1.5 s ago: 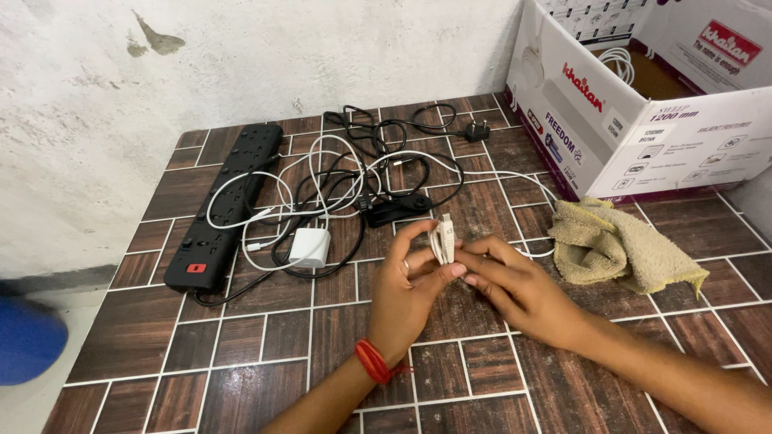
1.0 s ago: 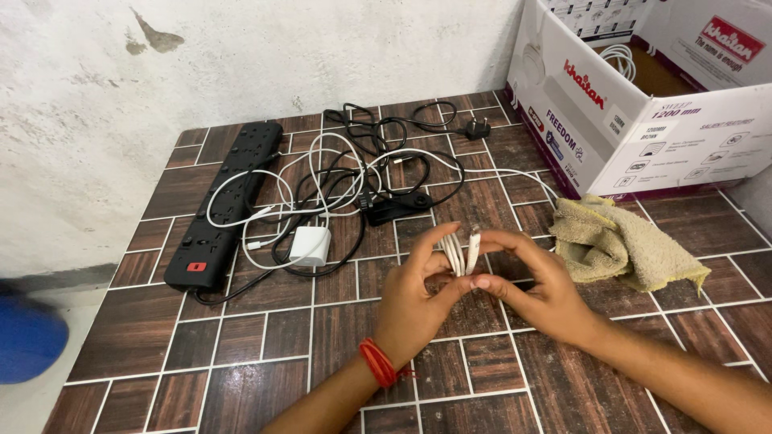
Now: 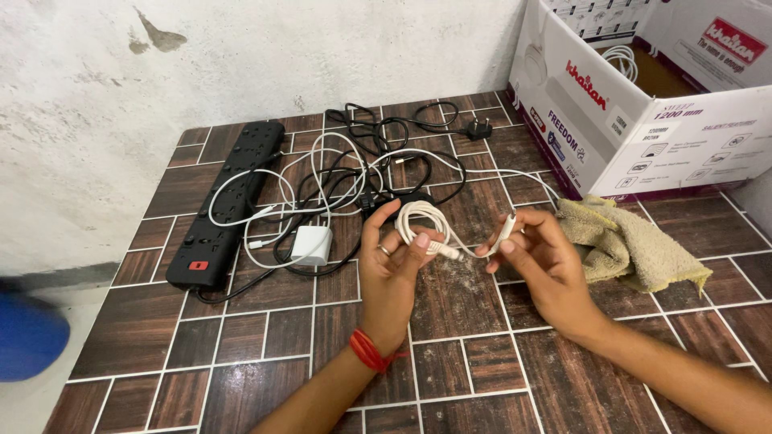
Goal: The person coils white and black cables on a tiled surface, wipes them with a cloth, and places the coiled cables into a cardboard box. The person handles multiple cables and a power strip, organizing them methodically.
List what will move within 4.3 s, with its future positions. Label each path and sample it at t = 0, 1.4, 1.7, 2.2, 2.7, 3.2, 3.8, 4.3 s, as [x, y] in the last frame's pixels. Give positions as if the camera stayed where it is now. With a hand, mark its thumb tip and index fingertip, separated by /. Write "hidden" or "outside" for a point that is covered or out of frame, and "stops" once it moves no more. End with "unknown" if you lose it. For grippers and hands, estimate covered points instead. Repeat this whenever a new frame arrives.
cream coiled USB cable: [426, 228] [456, 247] [468, 249] [466, 249] [468, 243] [467, 240] [458, 260] [455, 269]
left hand: [424, 238]/[403, 203] [470, 270]/[436, 208] [458, 260]/[444, 207] [458, 259]/[446, 214] [451, 253]/[438, 219] [418, 237]/[397, 209] [434, 247]/[415, 218] [422, 243]/[409, 218]
right hand: [507, 246]/[501, 225] [467, 299]/[468, 256] [476, 279]/[478, 247] [479, 277]/[475, 240] [491, 261]/[495, 226] [493, 249]/[489, 219] [481, 269]/[461, 235] [475, 277]/[460, 235]

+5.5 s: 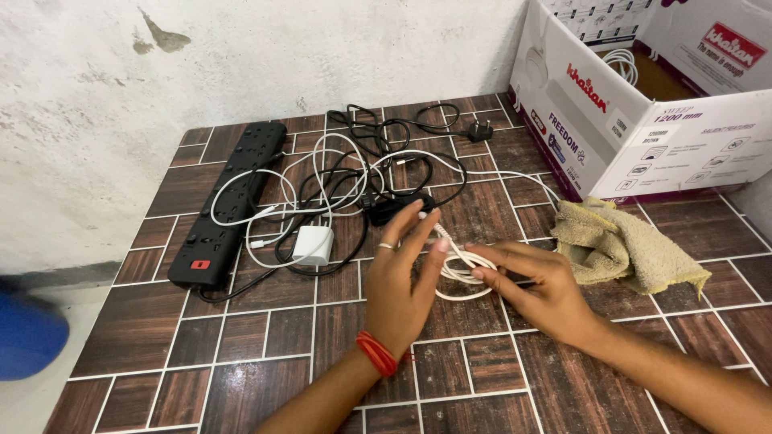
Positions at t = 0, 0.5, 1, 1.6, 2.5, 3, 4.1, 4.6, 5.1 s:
cream coiled USB cable: [460, 272] [465, 266] [464, 257] [464, 259] [463, 273] [475, 260] [475, 287] [474, 275] [478, 267]
left hand: [445, 244]/[437, 215] [469, 270]/[454, 223] [458, 257]/[461, 253] [453, 259]/[459, 236] [458, 269]/[462, 255] [474, 282]/[450, 268] [462, 274]/[464, 262] [460, 267]/[457, 259] [465, 265]/[466, 261]
right hand: [481, 278]/[469, 250] [486, 272]/[475, 245] [486, 265]/[479, 231] [480, 268]/[476, 220] [478, 280]/[470, 243] [489, 258]/[490, 231] [481, 272]/[460, 241] [477, 275]/[469, 234] [485, 261]/[476, 223]

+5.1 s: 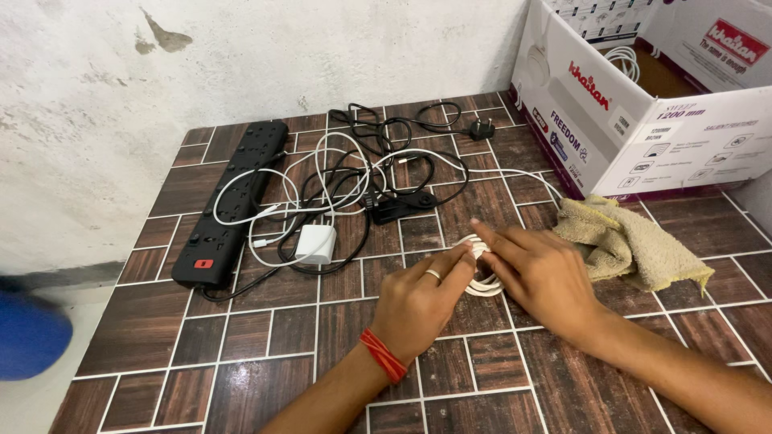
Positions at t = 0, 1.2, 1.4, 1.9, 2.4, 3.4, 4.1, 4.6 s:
cream coiled USB cable: [479, 265] [477, 252] [477, 256] [475, 266] [472, 266] [476, 242] stops
left hand: [466, 263]/[466, 259] [451, 248]/[452, 236] [470, 259]/[456, 214] [468, 262]/[472, 245] [450, 249]/[457, 227] [461, 258]/[450, 203] [451, 237]/[453, 210] [443, 236]/[448, 226]
right hand: [486, 259]/[477, 220] [490, 256]/[474, 219] [486, 256]/[479, 218] [482, 263]/[474, 229] [477, 270]/[467, 232] [495, 239]/[481, 205] stops

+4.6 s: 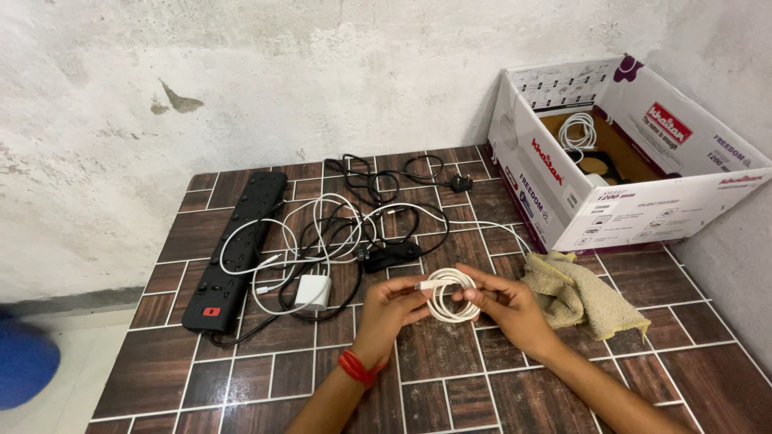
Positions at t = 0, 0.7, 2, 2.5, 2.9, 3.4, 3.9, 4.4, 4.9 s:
cream coiled USB cable: [452, 295] [455, 292] [454, 284] [456, 288] [451, 291] [450, 289] [502, 234] [596, 109] [566, 116]
left hand: [427, 293]/[431, 282] [430, 293]/[433, 290] [435, 297]/[436, 286] [428, 295]/[433, 286] [425, 292]/[431, 278] [424, 280]/[432, 277] [471, 218]/[479, 227] [564, 91]/[563, 102] [553, 65]/[547, 93]
right hand: [468, 296]/[459, 265] [472, 294]/[463, 265] [474, 288]/[467, 258] [477, 290]/[468, 261] [470, 294]/[462, 262] [467, 289]/[456, 263] [529, 230]/[509, 214] [627, 93]/[602, 90] [582, 104]/[568, 108]

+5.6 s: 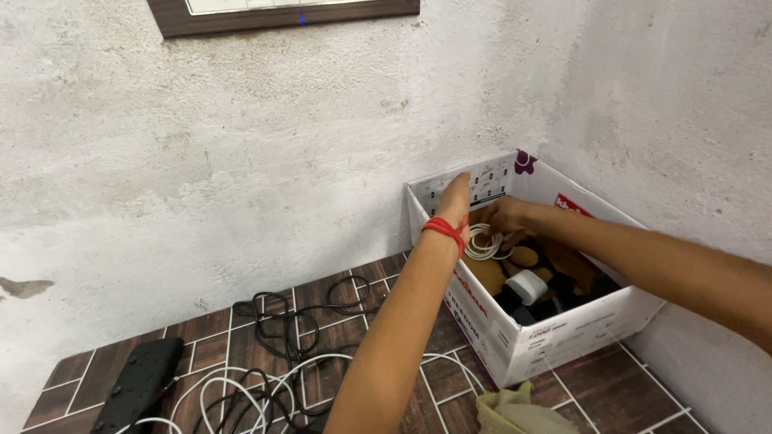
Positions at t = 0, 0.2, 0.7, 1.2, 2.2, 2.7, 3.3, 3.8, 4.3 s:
cream coiled USB cable: [484, 240] [481, 246] [475, 271] stops
thin white charging cable: [239, 403] [239, 403] [239, 403] [239, 403] [239, 403] [213, 428] [256, 416] outside outside
left hand: [466, 172]/[463, 183] [459, 163]/[458, 179] [420, 228]/[403, 218] [319, 306]/[301, 279] outside outside outside outside outside
right hand: [484, 233]/[481, 231] [483, 226]/[481, 221] [456, 230]/[461, 213] [342, 335]/[349, 294] outside/[266, 414] outside/[244, 424] [276, 379]/[264, 382] outside outside/[280, 422]

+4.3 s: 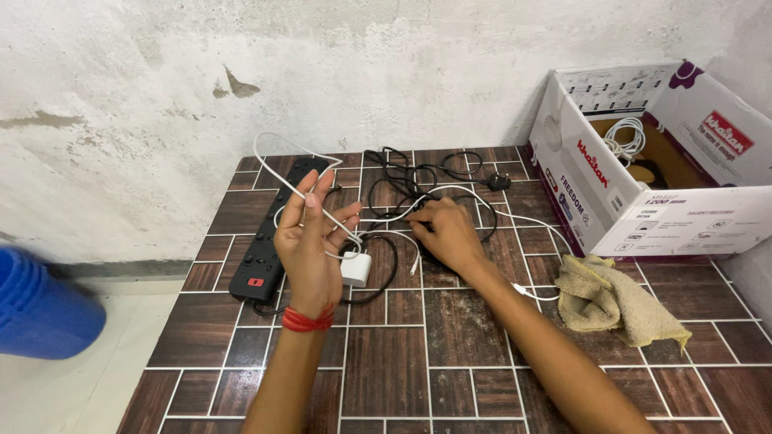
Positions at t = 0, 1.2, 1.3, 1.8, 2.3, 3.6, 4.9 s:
thin white charging cable: [316, 193] [378, 173] [392, 168] [437, 185] [432, 228] [438, 204] [437, 216]
beige cleaning cloth: [615, 300] [615, 300] [615, 300] [615, 300] [608, 298] [470, 300] [484, 305]
left hand: [311, 196]/[314, 172] [310, 196]/[313, 184] [327, 203]/[329, 192] [369, 220]/[379, 221] [379, 270]/[395, 256] [440, 296]/[418, 241] [441, 289]/[437, 275]
right hand: [414, 226]/[411, 218] [458, 193]/[448, 192] [488, 180]/[478, 176] [556, 197]/[561, 176] [573, 299]/[598, 262] [465, 312]/[456, 273] [480, 298]/[474, 259]

